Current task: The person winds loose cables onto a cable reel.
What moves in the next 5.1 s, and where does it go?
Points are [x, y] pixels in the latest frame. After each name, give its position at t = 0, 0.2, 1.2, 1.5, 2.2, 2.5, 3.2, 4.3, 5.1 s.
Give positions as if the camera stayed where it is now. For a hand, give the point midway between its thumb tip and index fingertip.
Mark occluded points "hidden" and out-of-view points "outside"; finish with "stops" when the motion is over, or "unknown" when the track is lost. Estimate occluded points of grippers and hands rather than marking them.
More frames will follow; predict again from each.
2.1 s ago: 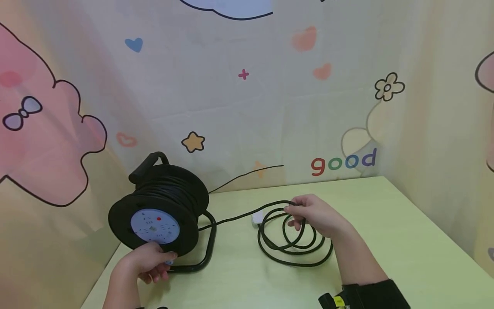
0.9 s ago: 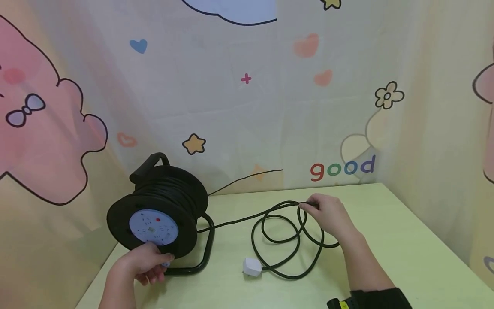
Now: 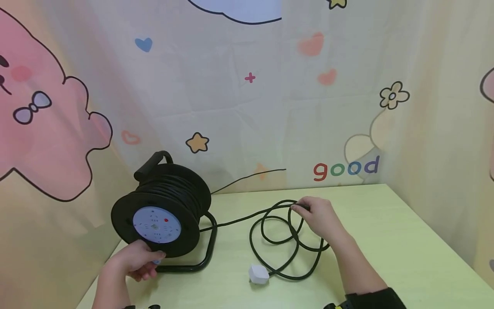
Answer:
black cable with white plug: [286, 237] [284, 237] [272, 239] [256, 245] [251, 247] [251, 247] [262, 251] [296, 238] [319, 237]
left hand: [169, 255] [167, 254] [142, 239] [135, 229] [137, 218] stops
right hand: [294, 206] [290, 206] [260, 206] [248, 210] [236, 214] [237, 214] [264, 204] [306, 199] [330, 201]

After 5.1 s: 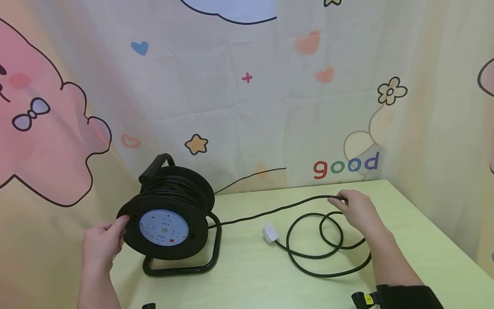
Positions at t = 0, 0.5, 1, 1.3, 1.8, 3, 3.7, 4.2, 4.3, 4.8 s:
black cable with white plug: [320, 235] [322, 236] [317, 236] [314, 237] [311, 238] [295, 241] [280, 241] [262, 244] [261, 245] [258, 247]
left hand: [140, 220] [140, 219] [140, 211] [144, 207] [153, 204] [182, 212] [201, 226] [207, 236] stops
right hand: [330, 199] [329, 198] [321, 197] [314, 198] [307, 199] [279, 201] [256, 206] [243, 212] [243, 213] [248, 211]

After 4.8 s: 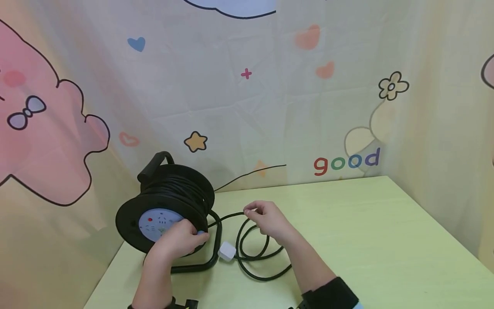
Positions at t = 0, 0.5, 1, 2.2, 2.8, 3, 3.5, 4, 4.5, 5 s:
black cable with white plug: [259, 245] [272, 245] [293, 255] [336, 230] [335, 231] [335, 231] [333, 233] [323, 235] [311, 234] [298, 233]
left hand: [206, 236] [206, 235] [207, 237] [207, 238] [208, 245] [207, 248] [197, 253] [186, 255] [176, 255] [166, 252]
right hand: [248, 209] [274, 201] [297, 202] [336, 191] [327, 192] [322, 192] [309, 195] [295, 197] [282, 198] [271, 199]

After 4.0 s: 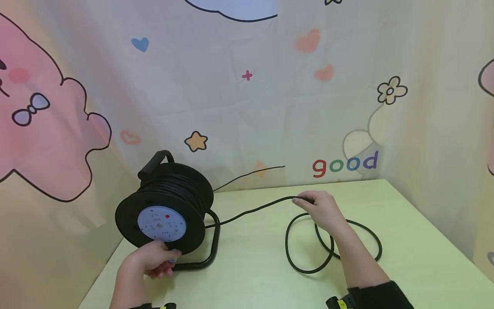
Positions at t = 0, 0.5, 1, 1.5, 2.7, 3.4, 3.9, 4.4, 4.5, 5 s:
black cable with white plug: [320, 235] [308, 234] [295, 233] [284, 233] [262, 240] [271, 240] [281, 231] [282, 235] [283, 235] [288, 233]
left hand: [185, 253] [175, 252] [164, 250] [153, 242] [139, 220] stops
right hand: [293, 198] [281, 198] [269, 200] [256, 202] [231, 212] [253, 211] [294, 198] [311, 198] [313, 196] [314, 189]

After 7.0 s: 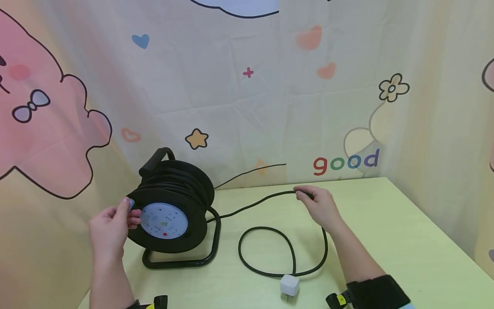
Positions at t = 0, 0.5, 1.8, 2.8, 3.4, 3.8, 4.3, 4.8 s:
black cable with white plug: [283, 235] [270, 239] [255, 247] [252, 250] [259, 248] [269, 246] [286, 238] [327, 222]
left hand: [143, 200] [153, 197] [204, 210] [206, 213] [208, 213] stops
right hand: [296, 189] [286, 188] [251, 201] [256, 208] [270, 204] [283, 205] [296, 193] [326, 188]

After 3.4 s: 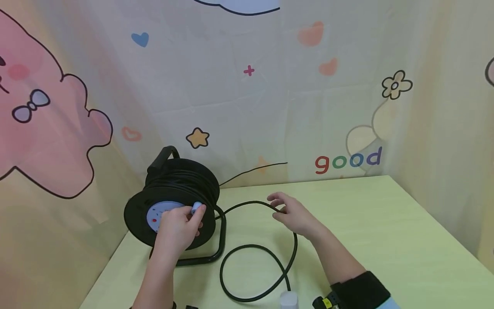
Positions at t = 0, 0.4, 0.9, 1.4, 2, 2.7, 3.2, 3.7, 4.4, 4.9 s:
black cable with white plug: [261, 247] [270, 245] [288, 238] [329, 222] [330, 222] [325, 224] [314, 228] [293, 233] [288, 237] [285, 239]
left hand: [209, 213] [210, 213] [210, 214] [211, 214] [211, 216] [214, 229] [213, 238] [201, 247] [189, 251] [189, 251]
right hand: [272, 203] [285, 205] [297, 192] [328, 187] [329, 189] [312, 197] [293, 197] [273, 198] unknown

